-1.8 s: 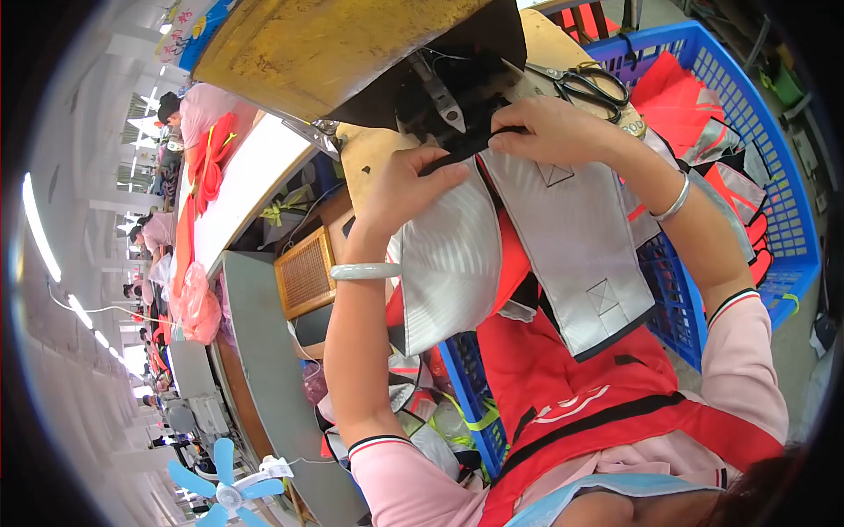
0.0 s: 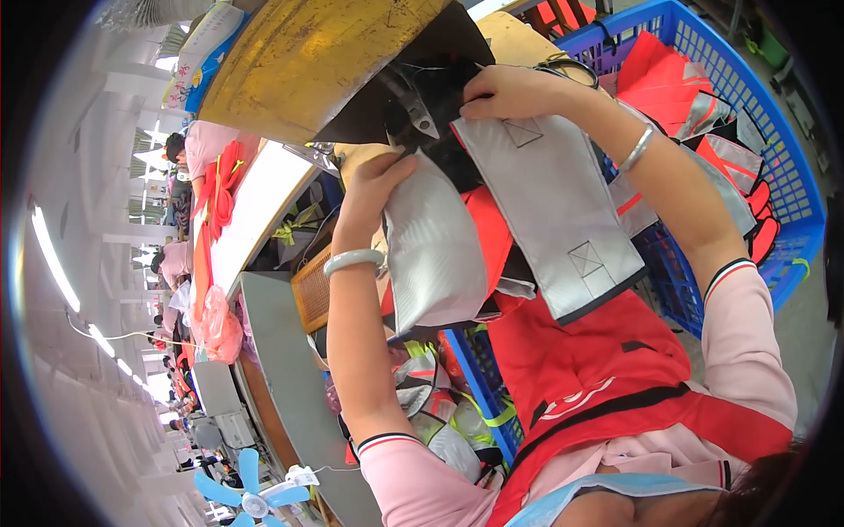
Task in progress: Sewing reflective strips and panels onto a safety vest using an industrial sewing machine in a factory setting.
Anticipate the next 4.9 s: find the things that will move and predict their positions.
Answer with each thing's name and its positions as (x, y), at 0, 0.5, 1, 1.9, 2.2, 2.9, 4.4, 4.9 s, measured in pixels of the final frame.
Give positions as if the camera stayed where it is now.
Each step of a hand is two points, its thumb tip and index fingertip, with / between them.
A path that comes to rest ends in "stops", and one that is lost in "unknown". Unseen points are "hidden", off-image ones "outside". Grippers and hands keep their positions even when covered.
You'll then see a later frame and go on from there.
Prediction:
grey, red and black vest panel: (547, 211) (650, 185) (701, 174) stops
grey, red and black vest panel: (439, 244) (498, 319) (557, 342) (536, 309) (504, 267) (475, 223) (528, 342) (537, 321)
left hand: (415, 163)/(418, 165) (476, 293)/(472, 286) (555, 296)/(551, 291) (503, 271)/(497, 250) (460, 214)/(458, 204) (429, 164)/(434, 160) (473, 350)/(467, 305) (466, 295)/(464, 273)

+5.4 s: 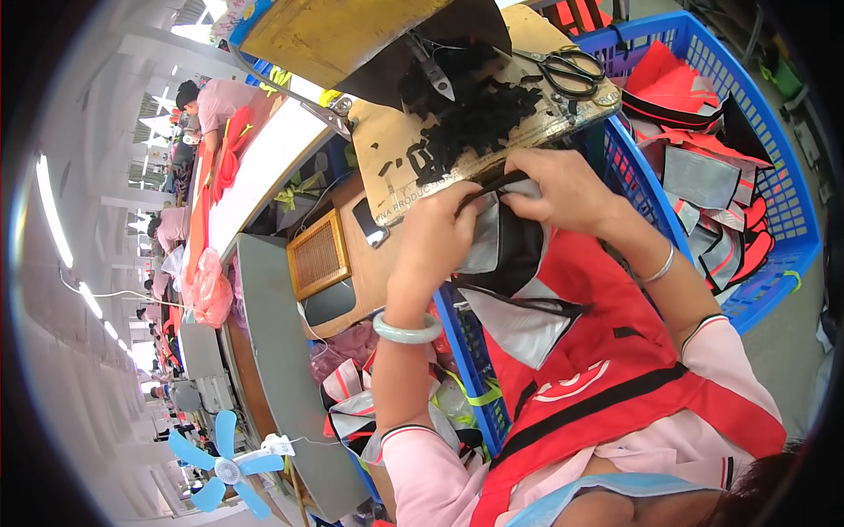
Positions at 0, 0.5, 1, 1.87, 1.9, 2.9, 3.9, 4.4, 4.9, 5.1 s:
grey, red and black vest panel: (512, 270) (496, 218) (495, 216) (485, 211) (486, 212) (483, 223) (562, 268) (548, 257) (538, 213) (535, 203)
left hand: (473, 205)/(471, 190) (454, 139)/(449, 147) (446, 126)/(448, 132) (436, 118)/(438, 123) (437, 118)/(437, 124) (429, 161)/(432, 164) (487, 245)/(486, 237) (481, 209)/(480, 197) (450, 143)/(445, 147) (445, 139)/(443, 140)
right hand: (513, 198)/(514, 174) (490, 139)/(494, 125) (480, 124)/(486, 115) (472, 114)/(478, 107) (474, 116)/(480, 109) (496, 149)/(504, 141) (583, 187)/(576, 166) (529, 183)/(530, 178) (486, 117)/(493, 112) (479, 113)/(488, 112)

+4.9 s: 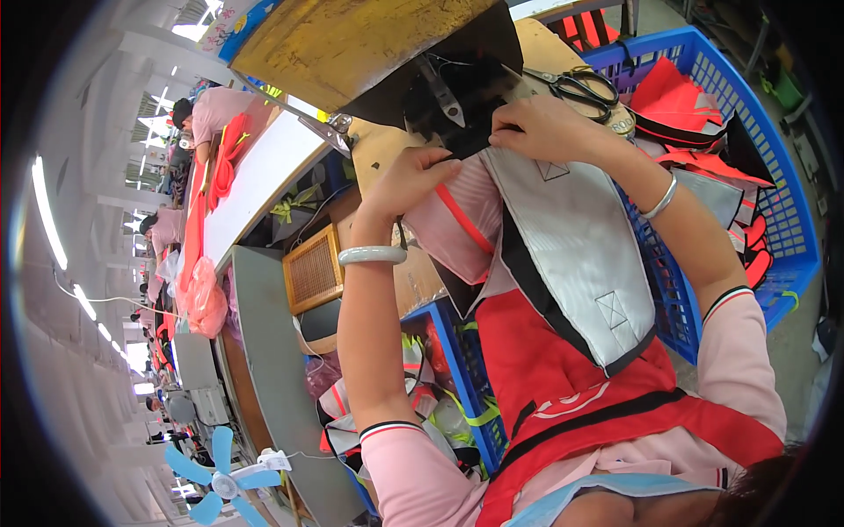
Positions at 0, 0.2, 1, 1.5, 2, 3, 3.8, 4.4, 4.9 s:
grey, red and black vest panel: (547, 244) (544, 232) (540, 223) (529, 275) (541, 276) (556, 207) (578, 213) (623, 213) (690, 215)
grey, red and black vest panel with white lettering: hidden hidden (435, 433) (435, 433) hidden hidden hidden (434, 450) (451, 444)
left hand: (458, 167)/(452, 170) (453, 161)/(449, 161) (441, 149)/(435, 147) (438, 220)/(438, 217) (489, 251)/(487, 234) (456, 142)/(452, 146) (414, 177)/(431, 191) (429, 429)/(408, 431) (430, 445)/(422, 449)
right hand: (498, 141)/(505, 135) (491, 136)/(499, 134) (479, 123)/(484, 121) (539, 231)/(547, 232) (548, 239)/(538, 221) (543, 143)/(554, 155) (600, 147)/(586, 137) unknown

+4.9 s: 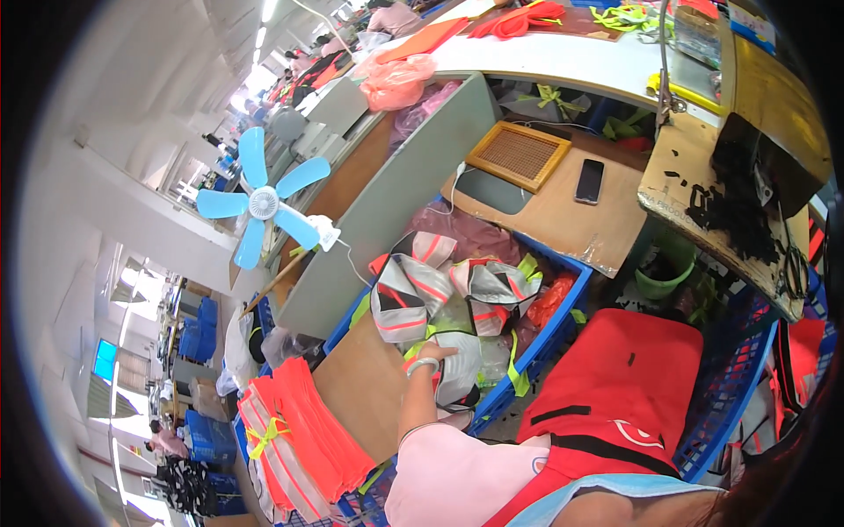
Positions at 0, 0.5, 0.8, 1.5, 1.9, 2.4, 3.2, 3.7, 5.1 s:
grey, red and black vest panel with white lettering: (451, 369) (446, 298) (466, 267) (586, 297) (636, 311) (617, 310) (640, 349) (693, 390) (717, 266)
left hand: (446, 353)/(435, 349) (442, 307)/(432, 283) (428, 282)/(405, 247) (449, 295)/(448, 271) (578, 318)/(585, 266) (658, 341)/(660, 329) (637, 291)/(640, 286) (698, 346)/(704, 333) (734, 220)/(729, 218)

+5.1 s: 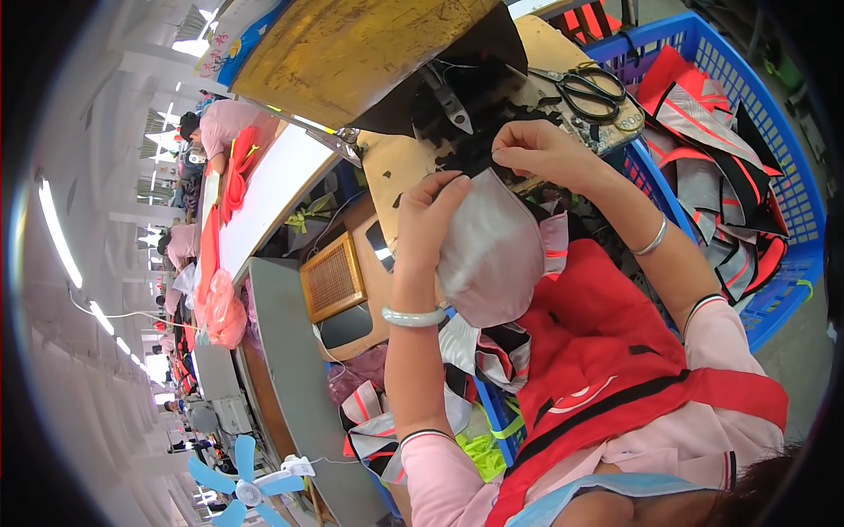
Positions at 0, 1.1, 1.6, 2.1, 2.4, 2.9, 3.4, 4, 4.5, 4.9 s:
grey, red and black vest panel with white lettering: (491, 250) (496, 228) (517, 261) (491, 242) (488, 229) (519, 312) (560, 292) (535, 293) (512, 247) (502, 228)
left hand: (465, 182)/(465, 178) (451, 158)/(453, 154) (494, 211)/(494, 200) (439, 168)/(444, 165) (440, 153)/(445, 151) (541, 239)/(539, 227) (534, 280)/(538, 249) (499, 254)/(504, 226) (480, 191)/(476, 193) (468, 174)/(468, 179)
right hand: (496, 158)/(501, 163) (481, 121)/(484, 131) (533, 216)/(521, 207) (495, 194)/(498, 178) (493, 173)/(495, 164) (535, 267)/(519, 210) (594, 283)/(601, 270) (577, 235)/(577, 212) (530, 164)/(543, 165) (512, 146)/(523, 148)

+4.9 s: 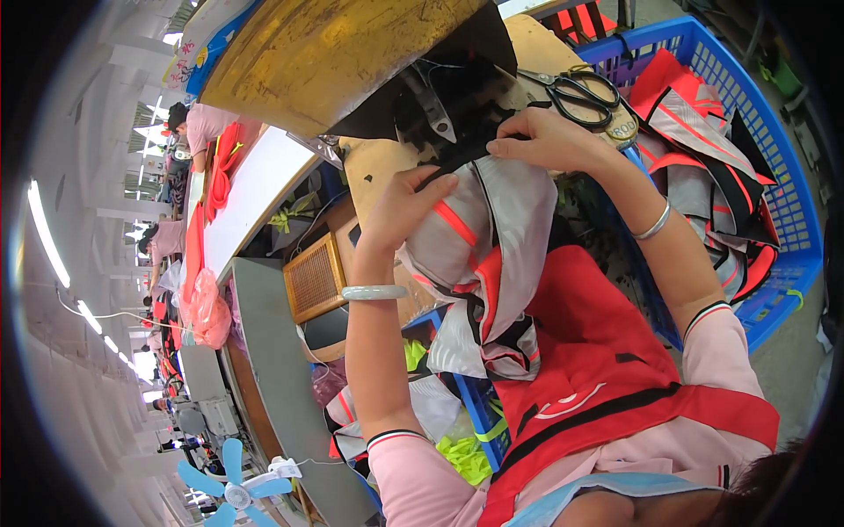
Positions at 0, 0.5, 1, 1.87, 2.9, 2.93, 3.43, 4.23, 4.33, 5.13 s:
grey, red and black vest panel with white lettering: (485, 237) (531, 297) (529, 304) (493, 237) (489, 232) (489, 232) (494, 228) (566, 284) (565, 280) (514, 312)
left hand: (450, 180)/(451, 185) (504, 265)/(512, 256) (517, 264)/(511, 255) (462, 168)/(457, 163) (450, 155)/(448, 151) (450, 156)/(447, 152) (435, 162)/(436, 159) (534, 248)/(521, 221) (546, 286)/(534, 237) (474, 237)/(467, 241)
right hand: (497, 153)/(509, 154) (553, 235)/(559, 227) (547, 238)/(553, 229) (492, 141)/(503, 150) (486, 128)/(492, 142) (487, 130)/(492, 143) (518, 122)/(530, 139) (582, 252)/(580, 241) (591, 264)/(587, 252) (536, 228)/(545, 199)

